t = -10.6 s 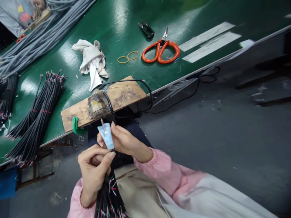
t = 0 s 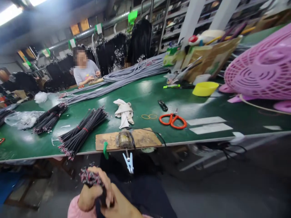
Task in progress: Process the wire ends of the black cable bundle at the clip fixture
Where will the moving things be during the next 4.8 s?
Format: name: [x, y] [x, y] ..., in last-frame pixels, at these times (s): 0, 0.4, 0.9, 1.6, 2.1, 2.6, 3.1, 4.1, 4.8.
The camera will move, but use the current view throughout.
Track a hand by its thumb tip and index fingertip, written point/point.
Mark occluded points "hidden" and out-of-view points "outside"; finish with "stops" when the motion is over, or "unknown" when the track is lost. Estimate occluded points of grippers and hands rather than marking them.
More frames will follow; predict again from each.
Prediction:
black cable bundle with red band: [95, 183] [108, 179] [112, 181] [114, 189] [117, 189] [117, 184] [118, 177] [120, 183] [119, 184]
left hand: [100, 185]/[105, 189] [119, 170]/[114, 171] [125, 180]/[124, 181] [128, 187]/[127, 190] [131, 191]/[131, 194] [133, 184]/[133, 185] [132, 174]/[132, 179] [131, 183]/[131, 186] [132, 183]/[130, 186]
right hand: [95, 206]/[96, 204] [103, 198]/[102, 185] [130, 179]/[126, 179] [131, 185]/[131, 194] [133, 185]/[130, 190] [139, 154]/[127, 163] [137, 151]/[126, 163] [139, 176]/[136, 180] [136, 177]/[134, 179]

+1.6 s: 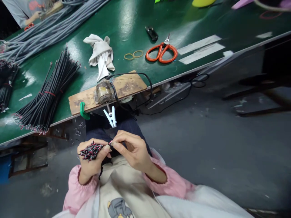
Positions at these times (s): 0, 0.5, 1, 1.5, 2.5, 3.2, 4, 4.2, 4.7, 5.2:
black cable bundle with red band: [95, 152] [98, 151] [97, 146] [98, 139] [101, 144] [100, 144] [98, 139] [98, 137] [103, 142] [107, 144]
left hand: [109, 144]/[109, 147] [113, 146]/[113, 149] [114, 139]/[114, 140] [112, 130]/[112, 134] [112, 138]/[112, 141] [113, 137]/[112, 140] [115, 131]/[112, 134] [114, 130]/[113, 133] [119, 137]/[119, 140] [124, 142]/[122, 144]
right hand: [112, 142]/[112, 149] [114, 142]/[111, 147] [117, 108]/[106, 121] [115, 105]/[105, 122] [119, 131]/[116, 135] [117, 132]/[114, 135] [114, 105]/[107, 118] [115, 105]/[107, 119] [122, 123]/[117, 133] [128, 129]/[119, 142]

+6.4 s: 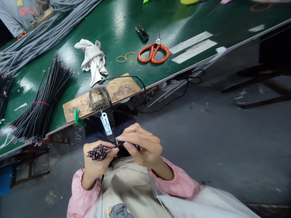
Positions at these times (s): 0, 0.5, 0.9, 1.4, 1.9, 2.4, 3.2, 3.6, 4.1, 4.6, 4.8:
black cable bundle with red band: [101, 153] [99, 149] [100, 151] [99, 154] [97, 153] [98, 153] [97, 153] [94, 152] [97, 151] stops
left hand: [116, 146]/[115, 150] [112, 144]/[109, 146] [113, 144]/[112, 148] [112, 145]/[114, 147] [111, 147]/[112, 149] [114, 146]/[114, 147] [112, 145]/[112, 149] [107, 143]/[108, 146] [110, 143]/[111, 146] [107, 141]/[109, 143] [108, 141]/[110, 144]
right hand: [123, 142]/[113, 141] [119, 137]/[112, 144] [114, 141]/[111, 144] [116, 137]/[117, 145] [117, 141]/[111, 143] [115, 140]/[111, 143] [114, 138]/[112, 144] [114, 139]/[108, 139] [112, 137]/[108, 139] [112, 136]/[110, 137] [112, 136]/[110, 137]

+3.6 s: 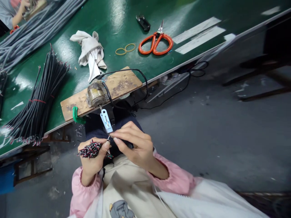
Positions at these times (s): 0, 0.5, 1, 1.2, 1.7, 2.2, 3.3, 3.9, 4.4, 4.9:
black cable bundle with red band: [94, 150] [97, 149] [96, 150] [96, 150] [96, 148] [90, 151] [103, 149] [99, 151] [97, 149] [94, 152]
left hand: [107, 141]/[108, 143] [111, 140]/[111, 144] [107, 138]/[109, 141] [108, 139]/[110, 142] [109, 139]/[112, 141] [105, 139]/[105, 141] [115, 143]/[112, 145] [111, 142]/[113, 143] [112, 142]/[114, 146] [111, 142]/[111, 145]
right hand: [115, 137]/[108, 137] [112, 134]/[108, 137] [113, 134]/[110, 135] [112, 133]/[110, 135] [110, 135]/[112, 141] [102, 108]/[101, 124] [112, 136]/[113, 142] [113, 138]/[114, 141] [113, 137]/[113, 141] [106, 115]/[104, 126]

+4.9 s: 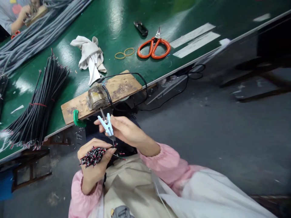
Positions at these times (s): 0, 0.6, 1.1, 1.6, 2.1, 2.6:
black cable bundle with red band: [95, 156] [95, 150] [97, 157] [95, 155] [93, 155] [96, 155]
left hand: [113, 145]/[112, 149] [110, 139]/[110, 143] [113, 147]/[114, 151] [109, 145]/[110, 150] [108, 145]/[110, 146] [112, 146]/[113, 148]
right hand: [107, 118]/[105, 129] [111, 113]/[104, 126] [117, 138]/[113, 142] [115, 148]/[112, 149] [113, 143]/[110, 145] [115, 138]/[112, 144]

